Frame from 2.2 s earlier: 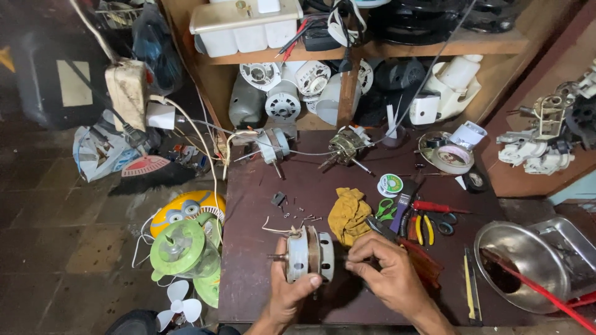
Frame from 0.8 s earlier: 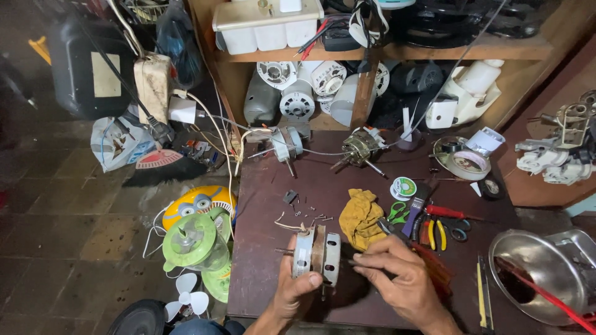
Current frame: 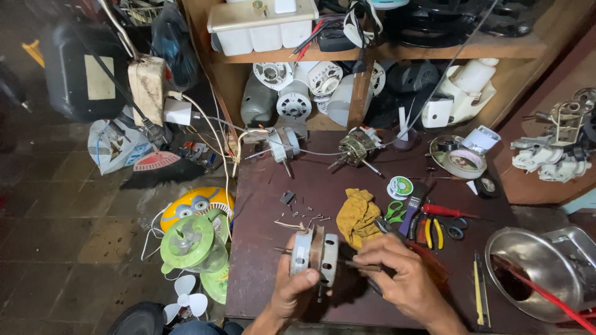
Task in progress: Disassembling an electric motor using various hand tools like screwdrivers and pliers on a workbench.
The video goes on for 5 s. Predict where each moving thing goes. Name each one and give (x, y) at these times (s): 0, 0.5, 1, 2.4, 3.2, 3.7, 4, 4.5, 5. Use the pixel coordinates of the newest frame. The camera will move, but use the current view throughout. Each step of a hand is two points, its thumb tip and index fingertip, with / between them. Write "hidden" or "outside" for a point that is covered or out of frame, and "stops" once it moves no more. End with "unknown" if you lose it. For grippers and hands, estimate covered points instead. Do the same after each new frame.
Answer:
grey electric motor with rusty core: (315, 256) (339, 274) (348, 258) (295, 245) (298, 261) (315, 266) (316, 272) (323, 280) (322, 281)
folded brown sandpaper: hidden hidden hidden hidden (351, 264) (345, 272) (346, 277) stops
left hand: (318, 273)/(317, 234) (354, 312)/(334, 250) (292, 283)/(322, 233) (310, 262)/(286, 234) (318, 287)/(288, 250) (333, 292)/(305, 253) (333, 301)/(307, 254) (341, 307)/(310, 261) (343, 305)/(312, 262)
right hand: (363, 267)/(355, 261) (356, 303)/(345, 240) (367, 274)/(361, 233) (419, 179)/(433, 189) (348, 271)/(346, 263) (341, 274)/(345, 273) (342, 278)/(344, 278) stops

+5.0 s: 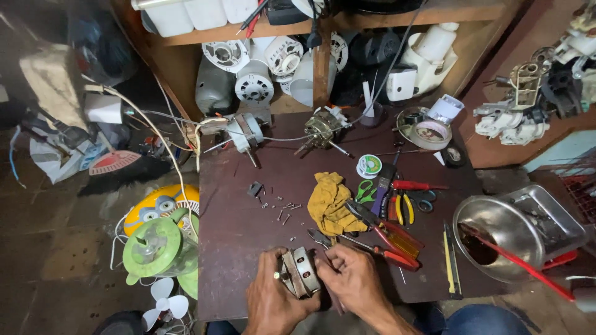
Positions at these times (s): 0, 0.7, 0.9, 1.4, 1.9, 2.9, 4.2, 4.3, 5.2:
grey electric motor with rusty core: (299, 274) (300, 272) (299, 273) (292, 268) (289, 268) (290, 272) (285, 269) (284, 268) (270, 259)
folded brown sandpaper: (324, 266) (364, 221) (344, 256) (357, 248) (344, 252) (315, 259) (310, 257) (308, 256) (303, 255)
left hand: (322, 295)/(287, 255) (324, 295)/(286, 256) (322, 294)/(287, 255) (314, 290)/(280, 250) (310, 293)/(274, 249) (311, 295)/(278, 253) (305, 293)/(274, 252) (302, 296)/(272, 251) (291, 283)/(266, 248)
right hand: (318, 263)/(320, 268) (357, 225)/(358, 220) (334, 256)/(338, 252) (349, 247)/(352, 244) (337, 255)/(338, 250) (308, 258)/(313, 263) (305, 254)/(312, 260) stops

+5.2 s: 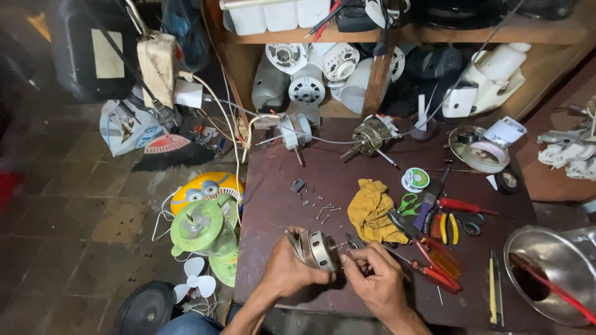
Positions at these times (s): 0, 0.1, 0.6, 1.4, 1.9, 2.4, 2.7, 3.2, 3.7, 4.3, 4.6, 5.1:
grey electric motor with rusty core: (315, 251) (318, 254) (319, 256) (318, 255) (321, 256) (323, 250) (316, 247) (305, 241) stops
folded brown sandpaper: (345, 253) (347, 256) (345, 253) (341, 249) (341, 252) (367, 229) (365, 231) (360, 237) (353, 245) stops
left hand: (330, 278)/(308, 242) (332, 281)/(317, 252) (333, 277)/(310, 247) (332, 274)/(314, 244) (330, 277)/(311, 248) (334, 258)/(317, 252) (336, 249)/(299, 227) (195, 164)/(198, 162) (153, 93)/(151, 95) (158, 89)/(165, 83) (144, 86)/(164, 91) (145, 84)/(166, 98)
right hand: (346, 258)/(350, 259) (348, 257)/(352, 256) (342, 257)/(346, 256) (341, 251)/(347, 253) (342, 252)/(348, 257) (367, 232)/(374, 228) (352, 189)/(353, 176) (189, 70)/(189, 57) (175, 87)/(184, 80) (175, 84)/(194, 69) (188, 87)/(193, 75) (196, 85)/(201, 79)

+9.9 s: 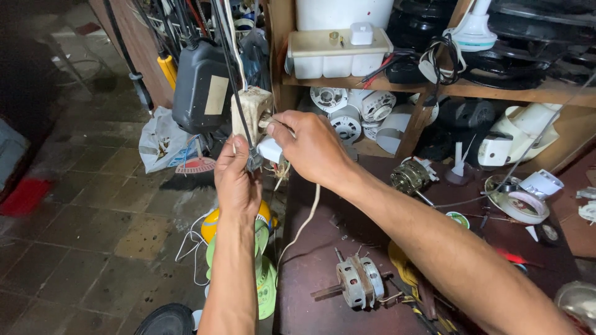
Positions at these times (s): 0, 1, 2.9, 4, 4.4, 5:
cream plug with cord: (265, 121) (294, 182) hidden hidden hidden hidden
left hand: (239, 133)/(248, 126) (279, 237)/(284, 234) unknown
right hand: (274, 123)/(272, 117) (285, 197)/(288, 204) (320, 171)/(334, 175) (320, 165)/(343, 156) (315, 169)/(343, 150) (443, 285)/(426, 265)

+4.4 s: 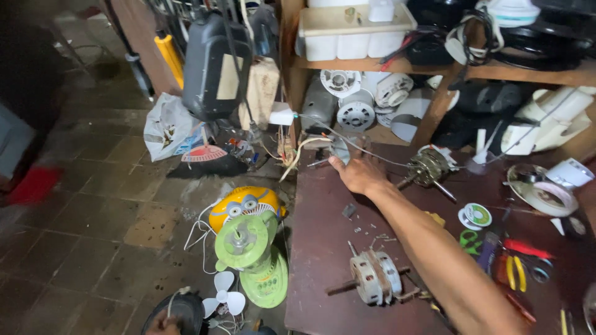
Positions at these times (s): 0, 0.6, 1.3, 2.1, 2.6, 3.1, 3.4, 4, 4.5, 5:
grey electric motor with rusty core: (375, 276) (375, 276) (381, 270) (364, 268) (353, 274) (342, 254) (348, 255) (367, 257) (359, 266) (359, 266)
folded brown sandpaper: hidden (442, 276) (442, 276) (442, 276) (442, 276) (442, 276) (442, 276) (442, 276) (442, 276) (434, 265)
screwdriver with orange-red handle: hidden hidden (468, 292) (467, 295) (477, 309) (507, 287) (492, 290) (467, 278) (467, 278) hidden
left hand: (175, 312)/(169, 312) (185, 256)/(178, 251) (399, 294)/(370, 246) (366, 278)/(349, 240) (354, 292)/(344, 244) (336, 275)/(330, 231) (344, 273)/(333, 231) (377, 280)/(347, 231) (366, 263)/(338, 239) (374, 260)/(342, 242)
right hand: (330, 156)/(359, 136) (467, 278)/(448, 258) (458, 294)/(460, 277) (477, 299)/(465, 291) (481, 321)/(471, 300) (503, 293)/(491, 282) (482, 293)/(476, 276) (467, 292)/(464, 270) (466, 285)/(465, 270) (436, 284)/(444, 265)

